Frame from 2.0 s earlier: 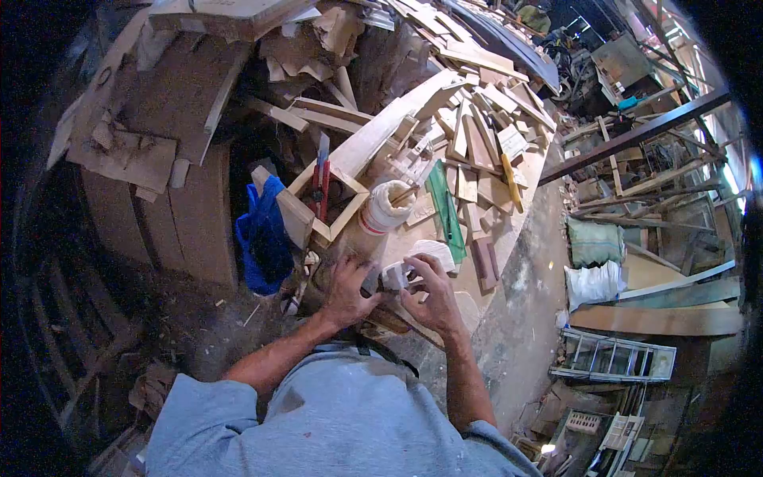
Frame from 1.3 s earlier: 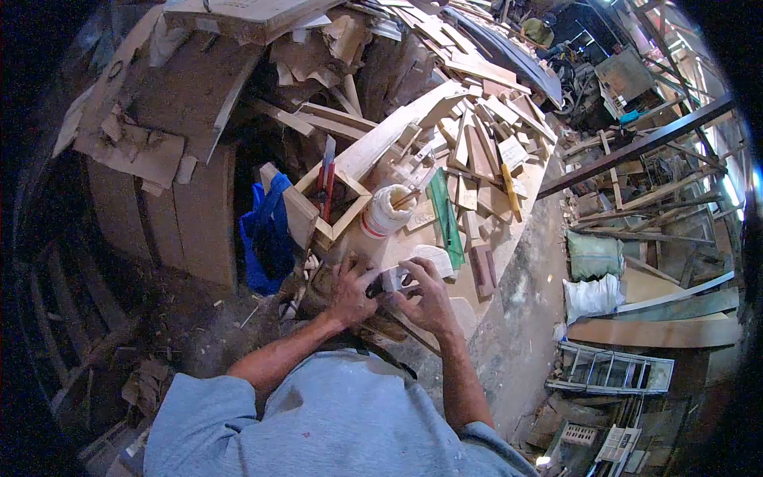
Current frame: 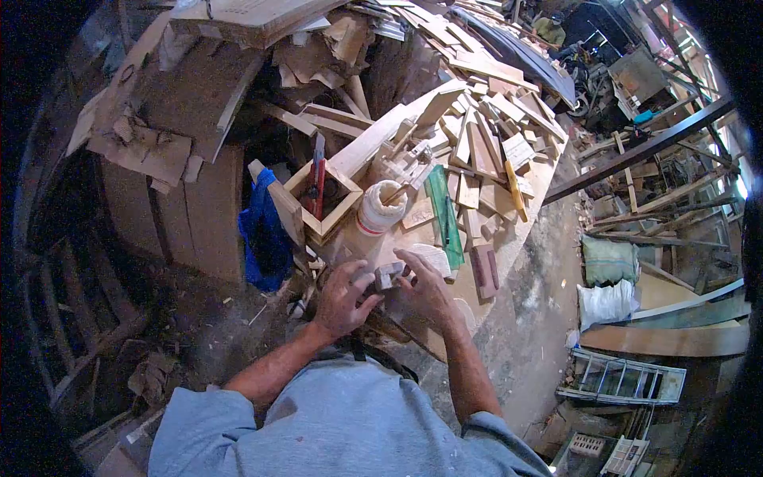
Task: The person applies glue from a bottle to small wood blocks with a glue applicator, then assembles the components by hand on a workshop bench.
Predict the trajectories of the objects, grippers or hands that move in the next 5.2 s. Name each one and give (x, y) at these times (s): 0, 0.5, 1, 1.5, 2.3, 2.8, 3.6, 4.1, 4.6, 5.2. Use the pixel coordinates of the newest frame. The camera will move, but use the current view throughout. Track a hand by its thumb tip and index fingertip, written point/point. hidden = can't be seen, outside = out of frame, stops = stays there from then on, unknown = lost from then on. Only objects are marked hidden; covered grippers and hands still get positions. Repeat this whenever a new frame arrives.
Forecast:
small glued wood block assembly: (389, 275) (390, 275) (391, 273) (389, 274) (391, 272) (390, 272) (388, 277) (388, 277) (378, 282) (372, 282)
left hand: (378, 300)/(372, 273) (375, 294)/(387, 282) (371, 295)/(387, 281) (372, 296)/(388, 284) (373, 300)/(389, 283) (373, 297)/(387, 282) (379, 293)/(367, 258) (359, 297)/(368, 265) (348, 293)/(357, 263) (356, 290)/(361, 264)
right hand: (400, 281)/(399, 252) (406, 282)/(399, 261) (402, 278)/(403, 250) (404, 277)/(393, 243) (406, 276)/(392, 242) (405, 276)/(391, 241) (415, 280)/(422, 238) (417, 277)/(435, 261) (404, 282)/(425, 256) (360, 300)/(404, 261)

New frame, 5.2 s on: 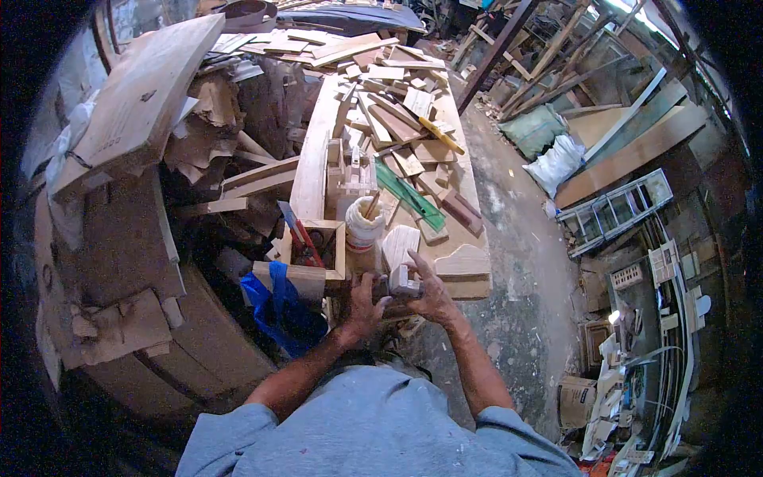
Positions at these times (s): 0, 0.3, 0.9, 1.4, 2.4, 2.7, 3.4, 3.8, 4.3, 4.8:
left hand: (389, 298)/(378, 277) (388, 297)/(383, 275) (390, 295)/(392, 261) (389, 293)/(392, 258) (385, 292)/(384, 255) (386, 294)/(386, 262) (386, 295)/(392, 267) (393, 295)/(393, 267) (396, 294)/(393, 267) (386, 298)/(375, 271)
right hand: (399, 303)/(411, 250) (398, 305)/(409, 250) (405, 301)/(416, 260) (406, 297)/(417, 262) (407, 299)/(418, 260) (406, 301)/(416, 261) (413, 295)/(416, 258) (411, 297)/(414, 257) (413, 298)/(415, 257) (409, 303)/(421, 252)

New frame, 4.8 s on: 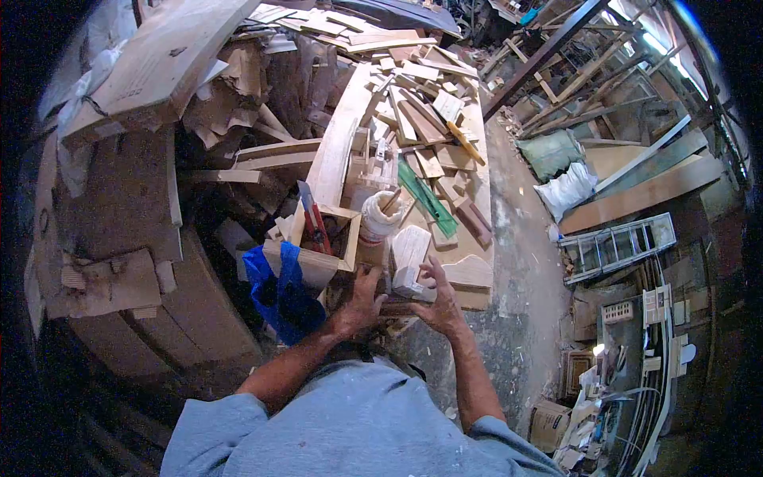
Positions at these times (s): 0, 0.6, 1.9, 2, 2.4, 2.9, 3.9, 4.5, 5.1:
left hand: (387, 296)/(381, 267) (389, 294)/(389, 264) (394, 295)/(399, 267) (394, 294)/(400, 263) (392, 289)/(397, 253) (394, 293)/(396, 258) (392, 291)/(399, 264) stops
right hand: (411, 304)/(431, 255) (405, 300)/(420, 249) (412, 305)/(421, 263) (408, 305)/(423, 258) (402, 296)/(419, 247) (404, 296)/(420, 247) (414, 302)/(415, 283) (431, 300)/(434, 286) (415, 301)/(417, 284)

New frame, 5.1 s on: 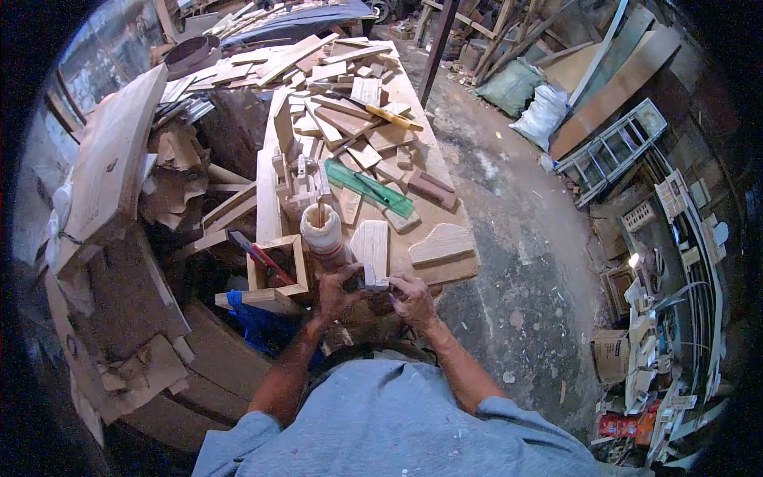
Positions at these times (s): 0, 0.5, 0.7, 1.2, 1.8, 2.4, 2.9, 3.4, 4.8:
left hand: (366, 293)/(361, 267) (367, 292)/(361, 267) (369, 292)/(361, 263) (365, 292)/(361, 267) (368, 294)/(364, 264) (343, 303)/(339, 289) (435, 283)/(424, 279) (431, 243)/(418, 228) (432, 115)/(434, 117)
right hand: (390, 293)/(386, 277) (391, 293)/(387, 280) (389, 293)/(386, 279) (392, 293)/(385, 279) (390, 295)/(383, 271) (439, 213)/(444, 215) (419, 169)/(421, 166) (420, 156)/(418, 143) (397, 67)/(399, 64)

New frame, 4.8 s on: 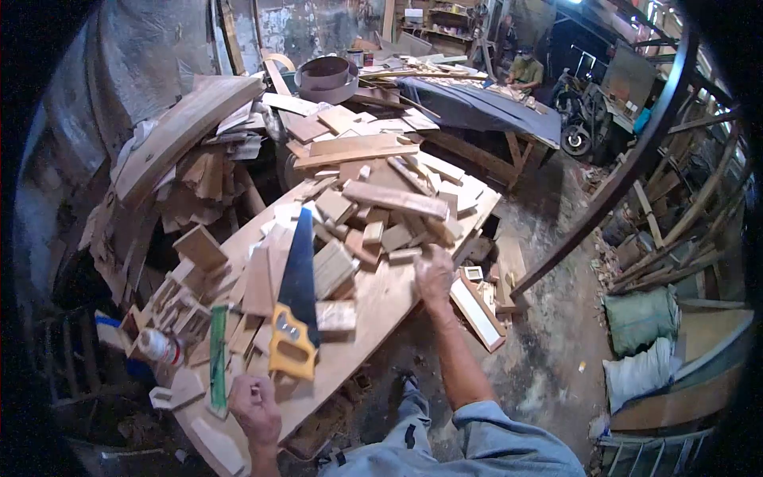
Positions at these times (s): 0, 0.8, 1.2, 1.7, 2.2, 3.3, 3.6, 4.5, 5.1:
hand saw with yellow handle: (297, 292) (297, 292) (297, 292) (297, 292) (297, 292) (297, 292) (292, 290) (298, 304) (285, 316)
long plank with rough end: (396, 199) (396, 199) (381, 195) (382, 168) (390, 176) stops
thick layered plywood block: (334, 265) (332, 263) (314, 262) (308, 271) stops
brown rectangular wood piece: hidden (332, 231) (332, 231) (332, 231) (332, 231) (332, 231) (332, 231) (336, 216) (323, 241)
left hand: (264, 381)/(264, 385) (368, 284)/(341, 260) (329, 272)/(307, 253) (324, 280)/(299, 263) (326, 284)/(298, 264) (327, 296)/(294, 274) (312, 333)/(280, 326) (312, 364)/(290, 366) (282, 369)/(285, 366)
right hand: (421, 254)/(431, 250) (406, 258)/(404, 239) (394, 223)/(388, 196) (402, 167)/(401, 159) (339, 259)/(328, 249) (352, 276)/(350, 273) (360, 265)/(355, 261) (341, 209)/(336, 195) (347, 314)/(337, 290)

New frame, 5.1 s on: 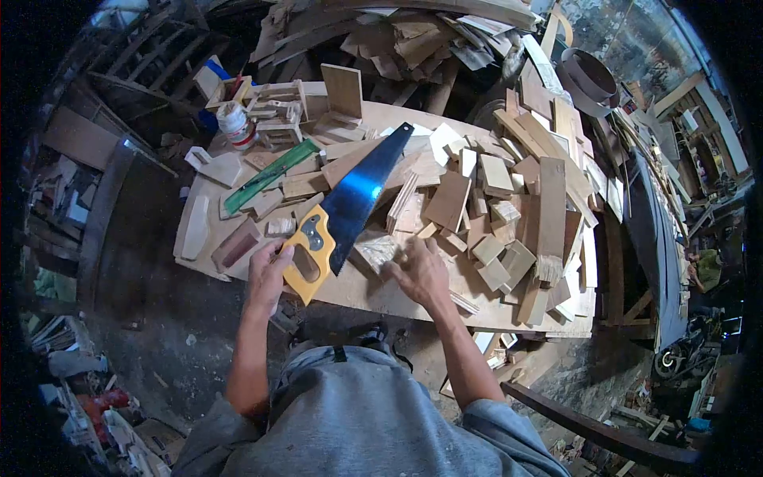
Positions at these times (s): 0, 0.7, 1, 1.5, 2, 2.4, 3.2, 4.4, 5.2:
hand saw with yellow handle: (346, 212) (307, 212) (291, 211) (301, 213) (299, 205) (442, 215) (413, 223) stops
pale rough-grained wood block: (377, 253) (462, 218) (465, 221) (465, 221) (465, 221) hidden hidden (505, 200) (429, 196)
small white-faced block: (450, 239) (450, 239) (378, 248) (381, 252) (381, 252) (381, 252) (381, 252) (381, 252) hidden
wide brown plywood panel: (346, 167) (346, 167) (346, 167) (346, 167) (346, 167) (346, 167) (373, 150) (425, 197) (392, 192)
thin tapered wood strip: hidden hidden hidden hidden hidden hidden hidden (392, 142) (293, 251)
left hand: (291, 247)/(297, 246) (249, 243)/(259, 241) (239, 251)/(251, 247) (250, 250)/(263, 247) (253, 256)/(263, 249) (368, 237)/(355, 215) (375, 176)/(378, 150) (405, 179)/(379, 151) (285, 283)/(294, 262)
right hand: (388, 270)/(406, 243) (454, 247)/(465, 229) (391, 272)/(391, 255) (359, 276)/(358, 265) (372, 259)/(374, 252) (448, 276)/(445, 288) (412, 205)/(424, 218) (537, 205)/(526, 215) (361, 234)/(368, 231)

